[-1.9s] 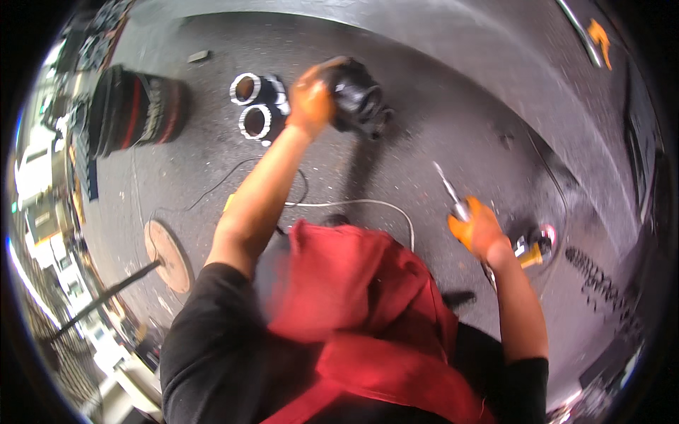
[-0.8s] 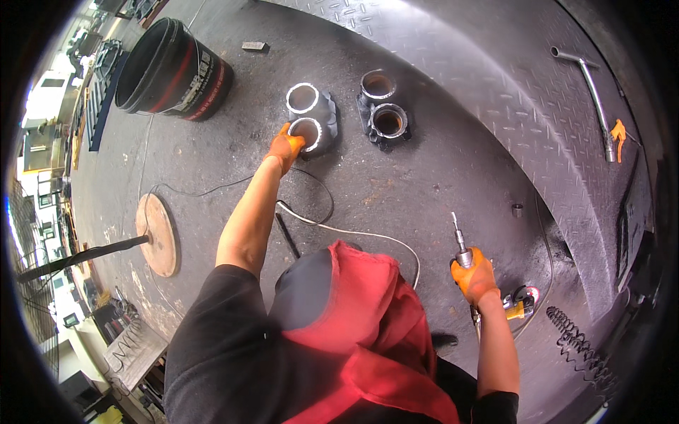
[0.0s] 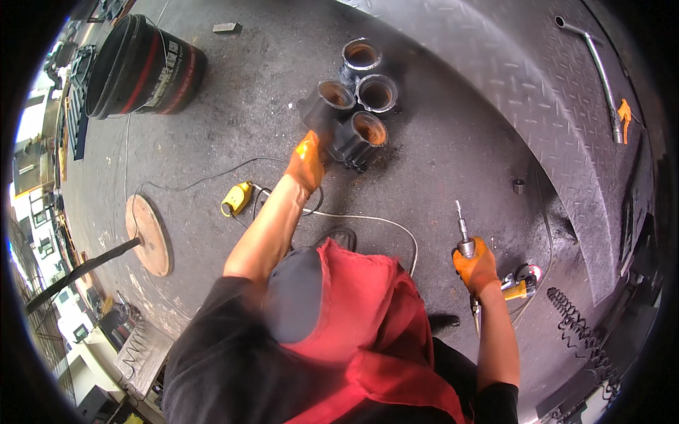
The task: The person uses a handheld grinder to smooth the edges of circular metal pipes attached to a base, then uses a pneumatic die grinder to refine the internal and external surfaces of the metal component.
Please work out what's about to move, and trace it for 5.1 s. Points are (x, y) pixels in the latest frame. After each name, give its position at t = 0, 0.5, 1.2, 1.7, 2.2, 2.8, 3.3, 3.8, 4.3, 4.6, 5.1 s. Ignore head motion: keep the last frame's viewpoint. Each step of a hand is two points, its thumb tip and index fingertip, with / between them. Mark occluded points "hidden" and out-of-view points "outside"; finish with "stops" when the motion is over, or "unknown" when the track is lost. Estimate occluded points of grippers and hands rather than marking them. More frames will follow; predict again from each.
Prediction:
black twin-pipe metal casting: (344, 123) (331, 129) (403, 162) (378, 169) (380, 167) (393, 169) (363, 148) (375, 160) (372, 159) (366, 155) (372, 162)
silver pneumatic die grinder: (466, 245) (469, 255) (469, 251) (469, 268) (455, 234) (423, 199) (412, 187) (406, 188) (406, 193) (403, 193) (402, 198)
left hand: (311, 128)/(332, 127) (303, 138)/(317, 128) (336, 146)/(353, 135) (342, 146)/(368, 149) (366, 128)/(375, 116) (394, 128)/(395, 119) (362, 107)/(372, 108) (365, 125)/(377, 119) (362, 128)/(372, 119) (358, 125)/(363, 115) (364, 133)/(370, 124)
right hand: (456, 251)/(464, 248) (458, 260)/(468, 253) (459, 257)/(469, 251) (460, 270)/(468, 267) (449, 244)/(455, 239) (430, 215)/(430, 205) (422, 208)/(417, 198) (418, 205)/(414, 196) (417, 214)/(412, 207) (415, 217)/(409, 208) (414, 221)/(407, 213)

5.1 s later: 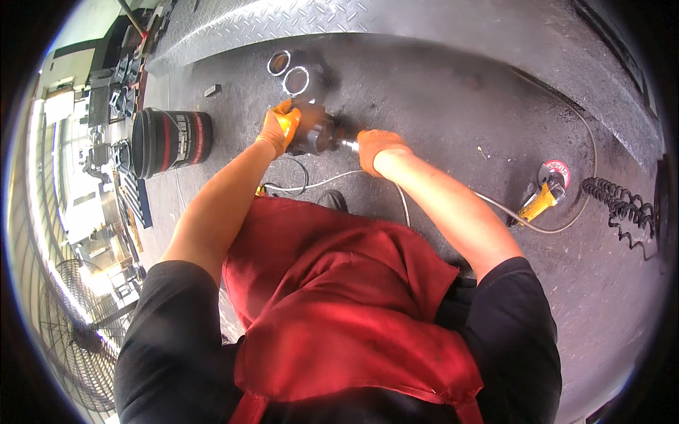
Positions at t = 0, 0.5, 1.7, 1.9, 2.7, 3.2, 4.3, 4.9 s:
silver pneumatic die grinder: (353, 145) (355, 152) (354, 160) (361, 154) (359, 163) (360, 164) (361, 156) (356, 164)

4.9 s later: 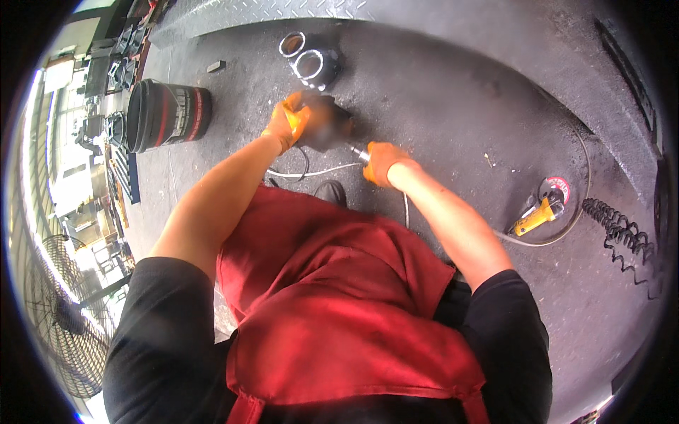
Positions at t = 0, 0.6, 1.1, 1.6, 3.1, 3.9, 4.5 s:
black twin-pipe metal casting: (325, 122) (326, 121) (326, 122) (322, 123) (264, 30) (319, 114) (328, 116)
silver pneumatic die grinder: (363, 156) (369, 148) (371, 147) (371, 161) (465, 209) (434, 188) (375, 134)
left hand: (312, 108)/(319, 97) (316, 105)/(325, 96) (315, 111)/(321, 98) (313, 112)/(323, 98) (236, 41)/(248, 20) (301, 96)/(313, 91) (304, 101)/(317, 86)
right hand: (374, 165)/(375, 159) (375, 162)/(377, 154) (381, 157)/(382, 150) (377, 176)/(385, 167) (451, 217)/(467, 212) (428, 195)/(439, 187) (393, 148)/(391, 143)

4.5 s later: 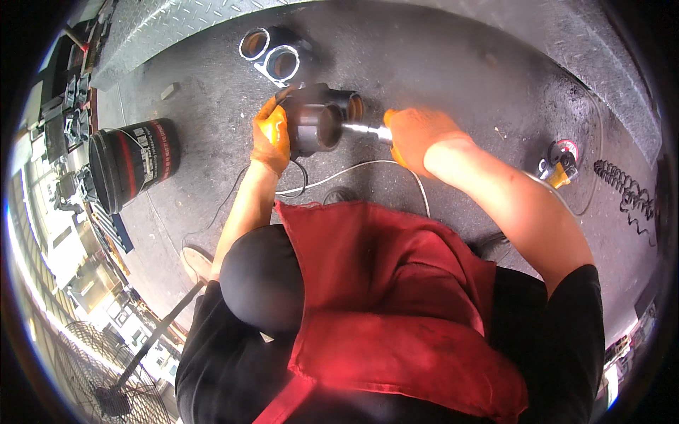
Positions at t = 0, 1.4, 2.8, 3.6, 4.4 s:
black twin-pipe metal casting: (317, 120) (317, 117) (293, 108) (278, 118) (333, 126)
silver pneumatic die grinder: (383, 132) (370, 137) (470, 162) (472, 174) (477, 175)
left hand: (285, 110)/(295, 87) (285, 106)/(293, 89) (292, 128)/(261, 117) (266, 126)/(258, 111) (271, 183)/(280, 160)
right hand: (409, 147)/(403, 139) (399, 151)/(395, 146) (461, 170)/(470, 162) (460, 182)/(470, 174) (464, 185)/(472, 178)

